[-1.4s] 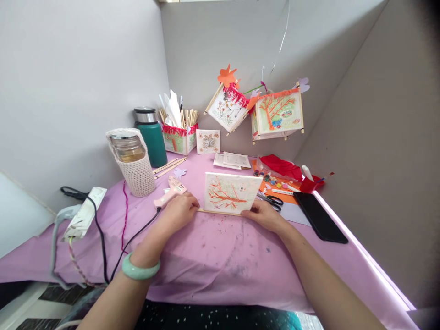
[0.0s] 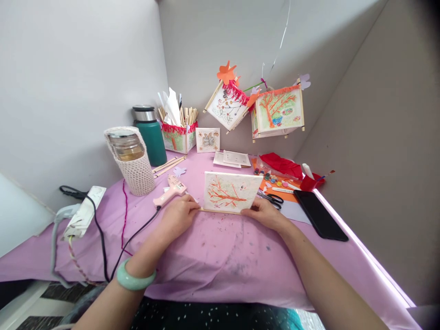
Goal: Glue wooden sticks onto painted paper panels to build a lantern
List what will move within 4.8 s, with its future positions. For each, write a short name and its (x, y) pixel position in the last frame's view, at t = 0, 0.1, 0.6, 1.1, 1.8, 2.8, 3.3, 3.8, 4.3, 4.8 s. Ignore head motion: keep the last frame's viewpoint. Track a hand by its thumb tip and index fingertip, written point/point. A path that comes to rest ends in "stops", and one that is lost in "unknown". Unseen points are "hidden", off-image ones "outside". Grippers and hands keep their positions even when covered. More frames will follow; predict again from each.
orange tree painted panel with wooden stick: (231, 193) (231, 193) (231, 193) (231, 193) (230, 192) (228, 190) (236, 183) (265, 202) (256, 201) (254, 171)
left hand: (197, 208)/(202, 210) (198, 208)/(203, 212) (199, 209)/(204, 206) (202, 208)/(204, 209) (204, 208)/(202, 211) (201, 208)/(202, 210) (199, 192)/(200, 193) (222, 185)/(222, 178) (221, 183)/(225, 178) (228, 171)/(226, 174)
right hand: (242, 211)/(236, 205) (242, 212)/(236, 205) (242, 211)/(237, 206) (242, 211)/(236, 205) (242, 211)/(236, 204) (249, 203)/(246, 204) (251, 199)/(248, 199) unknown

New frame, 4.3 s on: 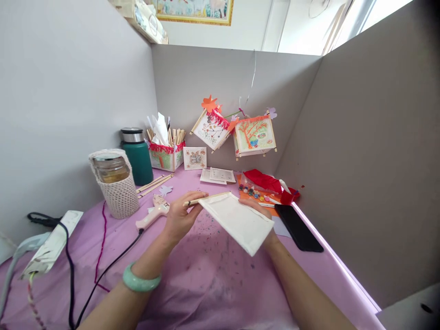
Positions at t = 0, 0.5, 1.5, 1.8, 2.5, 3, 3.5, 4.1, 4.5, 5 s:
orange tree painted panel with wooden stick: (237, 219) (235, 189) (225, 187) (226, 185) (225, 184) (226, 183) (225, 185) (225, 184) (230, 192) (219, 237)
left hand: (204, 202)/(208, 198) (211, 191)/(210, 193) (210, 197)/(209, 198) (212, 198)/(212, 197) (215, 199)/(214, 198) (216, 201)/(215, 198) (218, 203)/(218, 201) (218, 202)/(218, 203) (199, 189)/(205, 196) (204, 206)/(200, 205)
right hand: (245, 210)/(241, 203) (237, 206)/(241, 218) (226, 219)/(226, 217) (227, 214)/(226, 209) (230, 209)/(231, 209) (229, 209)/(229, 209) (228, 211)/(228, 211) (229, 210)/(228, 209) (233, 210)/(234, 214) (236, 217)/(228, 209)

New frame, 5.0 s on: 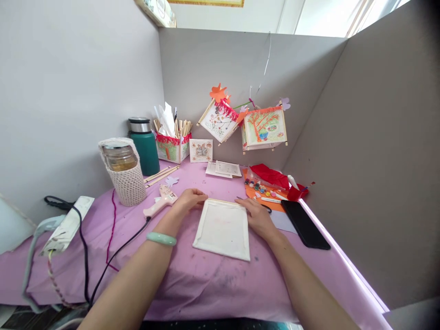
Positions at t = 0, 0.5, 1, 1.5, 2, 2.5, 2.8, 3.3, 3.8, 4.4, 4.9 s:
dark flowering branch painted panel: (228, 169) (228, 169) (228, 169) (228, 169) (228, 169) (228, 169) (228, 169) (228, 169) (222, 163) (240, 180) (248, 183)
left hand: (210, 198)/(206, 197) (208, 204)/(211, 203) (212, 205)/(214, 205) (211, 204)/(213, 204) (188, 192)/(192, 191) (155, 205)/(156, 202) (178, 194)/(176, 195) (209, 194)/(207, 197) (207, 195)/(207, 198) (218, 192)/(221, 190) (208, 191)/(212, 189)
right hand: (241, 210)/(234, 202) (241, 209)/(234, 207) (237, 209)/(235, 210) (237, 209)/(234, 211) (247, 210)/(240, 210) (248, 210)/(241, 209) (247, 209)/(241, 209) (233, 178)/(231, 178) (233, 168)/(232, 170) (259, 188)/(256, 187) (262, 189)/(259, 193)

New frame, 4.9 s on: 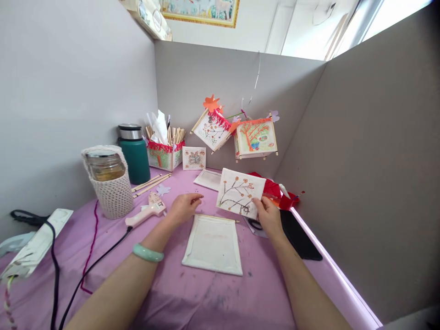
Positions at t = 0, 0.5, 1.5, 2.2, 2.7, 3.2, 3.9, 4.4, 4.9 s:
orange tree painted panel with wooden stick: (213, 243) (213, 242) (220, 235) (236, 239) (232, 206) (217, 191) (217, 192) (216, 192) (208, 183)
dark flowering branch painted panel: (240, 193) (243, 204) (248, 207) (248, 207) (248, 207) (248, 207) (248, 207) (245, 209) (242, 208)
left hand: (200, 201)/(204, 199) (188, 214)/(191, 214) (203, 194)/(208, 184) (225, 210)/(232, 210) (210, 197)/(214, 196) (199, 192)/(201, 191) (199, 193)/(202, 190) (199, 195)/(201, 192) (193, 189)/(195, 185)
right hand: (254, 200)/(251, 203) (257, 206)/(261, 215) (225, 220)/(220, 217) unknown

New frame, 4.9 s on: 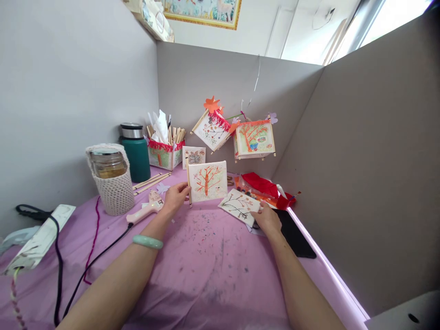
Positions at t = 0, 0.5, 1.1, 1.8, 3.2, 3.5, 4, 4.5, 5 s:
orange tree painted panel with wooden stick: (208, 182) (205, 176) (198, 168) (198, 170) (198, 170) (200, 170) (200, 170) (204, 186) (207, 189)
dark flowering branch painted panel: (240, 206) (240, 197) (246, 197) (224, 202) (223, 235) (232, 222) (231, 216) (245, 204) (247, 203)
left hand: (192, 187)/(194, 184) (189, 183)/(190, 181) (185, 179)/(185, 176) (185, 179)/(186, 178) (185, 179)/(186, 177) (187, 180)/(188, 178) (186, 179)/(187, 177) (188, 186)/(191, 184) (191, 188)/(192, 184)
right hand: (252, 211)/(259, 204) (256, 201)/(256, 197) (265, 197)/(263, 190) (244, 186)/(241, 181) (241, 208)/(239, 198) (249, 201)/(247, 194) (249, 204)/(245, 195) (267, 194)/(264, 189) (258, 206)/(257, 206)

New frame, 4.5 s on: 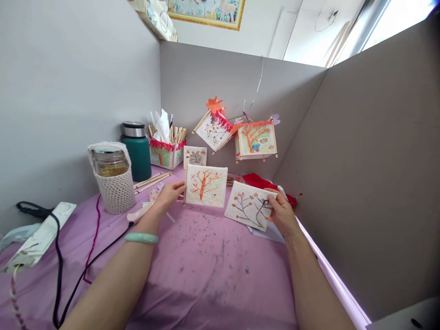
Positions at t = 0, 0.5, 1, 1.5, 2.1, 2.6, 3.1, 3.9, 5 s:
orange tree painted panel with wooden stick: (206, 186) (208, 190) (206, 187) (205, 189) (210, 195) (207, 196) (207, 196) (207, 198) (215, 201)
dark flowering branch painted panel: (248, 205) (247, 204) (248, 201) (244, 200) (243, 203) (236, 202) (233, 204) (228, 206) (233, 207)
left hand: (190, 186)/(193, 184) (192, 188)/(194, 185) (191, 184)/(193, 182) (191, 186)/(193, 184) (197, 187)/(200, 185) (198, 187)/(200, 184) (198, 188)/(199, 185) (202, 186)/(204, 185) (205, 187)/(208, 186)
right hand: (269, 196)/(266, 190) (259, 207)/(258, 207) (260, 205)/(260, 206) (259, 206)/(259, 207) (255, 205)/(250, 201) (249, 206)/(247, 207) (246, 205)/(241, 203) (237, 203)/(233, 203) (239, 203)/(237, 204)

